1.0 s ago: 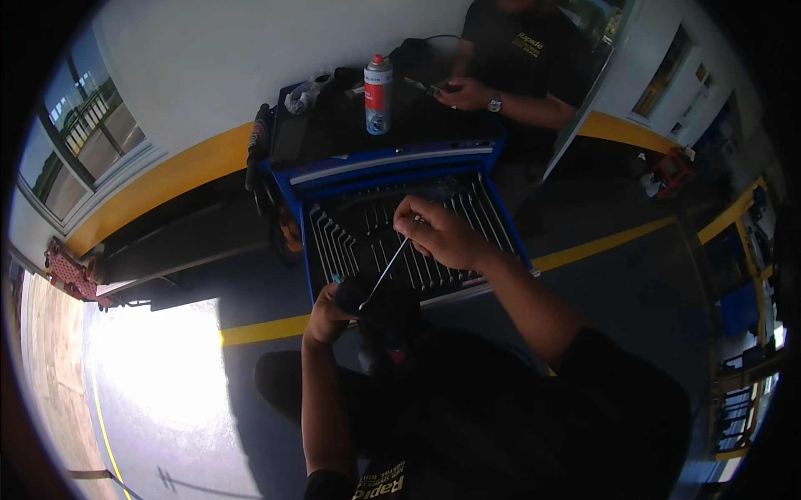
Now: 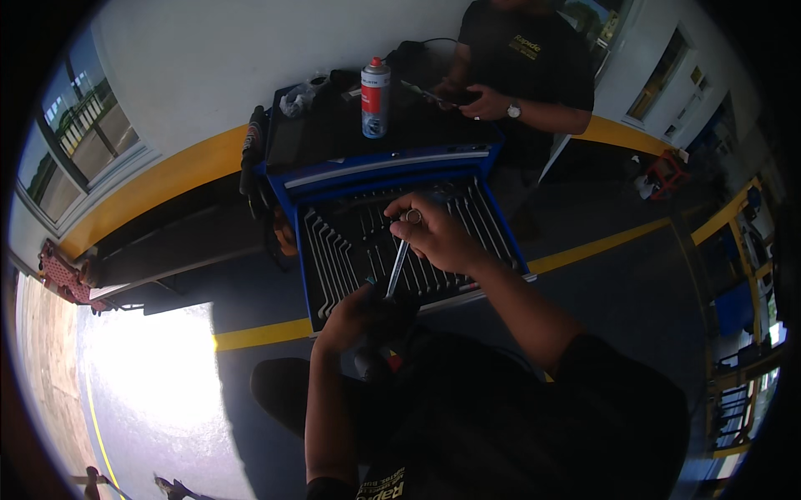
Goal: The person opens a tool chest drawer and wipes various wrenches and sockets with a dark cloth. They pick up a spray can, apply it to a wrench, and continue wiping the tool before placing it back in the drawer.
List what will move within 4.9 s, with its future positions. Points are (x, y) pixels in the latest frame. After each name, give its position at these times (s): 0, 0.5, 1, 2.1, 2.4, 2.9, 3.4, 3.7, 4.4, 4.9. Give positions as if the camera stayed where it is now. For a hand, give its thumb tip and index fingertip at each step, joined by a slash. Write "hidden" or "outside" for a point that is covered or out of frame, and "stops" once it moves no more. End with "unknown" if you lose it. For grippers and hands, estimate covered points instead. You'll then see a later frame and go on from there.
silver combination wrench: (399, 260) (388, 261) (362, 252) (330, 303) (345, 300) (388, 238) (392, 242) (380, 240) (345, 282) (124, 278)
dark wiping cloth: (386, 315) (368, 295) (374, 292) (294, 278) (295, 282) (359, 290) (382, 293) (370, 295) (314, 286) (286, 319)
left hand: (378, 312)/(383, 295) (344, 300)/(349, 282) (362, 285)/(368, 272) (272, 275)/(271, 264) (276, 273)/(277, 262) (347, 268)/(352, 254) (375, 282)/(378, 270) (366, 284)/(368, 265) (288, 268)/(298, 264) (242, 302)/(230, 297)
right hand: (393, 226)/(393, 221) (390, 215)/(382, 224) (341, 235)/(341, 228) (331, 309)/(336, 323) (359, 306)/(367, 319) (422, 202)/(413, 206) (397, 191)/(389, 203) (398, 184)/(388, 196) (359, 289)/(357, 285) (153, 232)/(149, 243)

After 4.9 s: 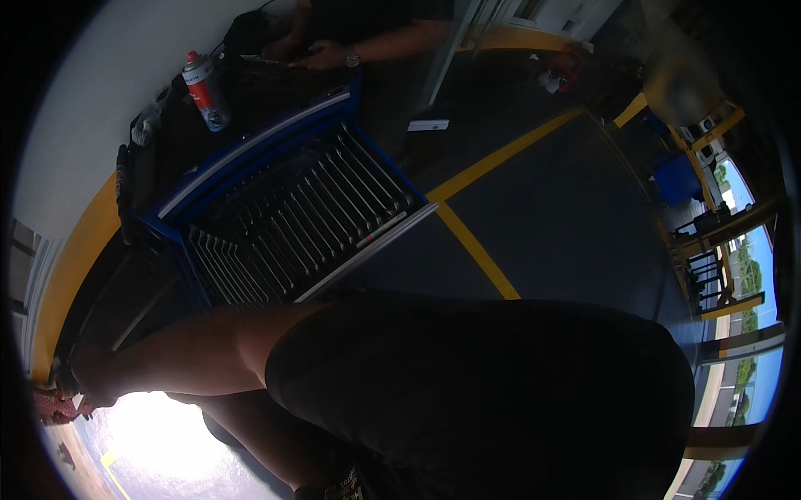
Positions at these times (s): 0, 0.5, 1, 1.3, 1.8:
silver combination wrench: (79, 400) (110, 367) (177, 255) (190, 269) (241, 321)
dark wiping cloth: (207, 352) (204, 396) (221, 305) (197, 314) (207, 307)
left hand: (171, 354)/(162, 354) (179, 358)/(166, 357) (206, 307)/(202, 295) (181, 317)/(192, 299) (193, 309)/(195, 300)
right hand: (73, 347)/(77, 356) (123, 385)/(134, 379) (180, 276)/(183, 291) (199, 288)/(207, 302) (242, 332)/(255, 333)

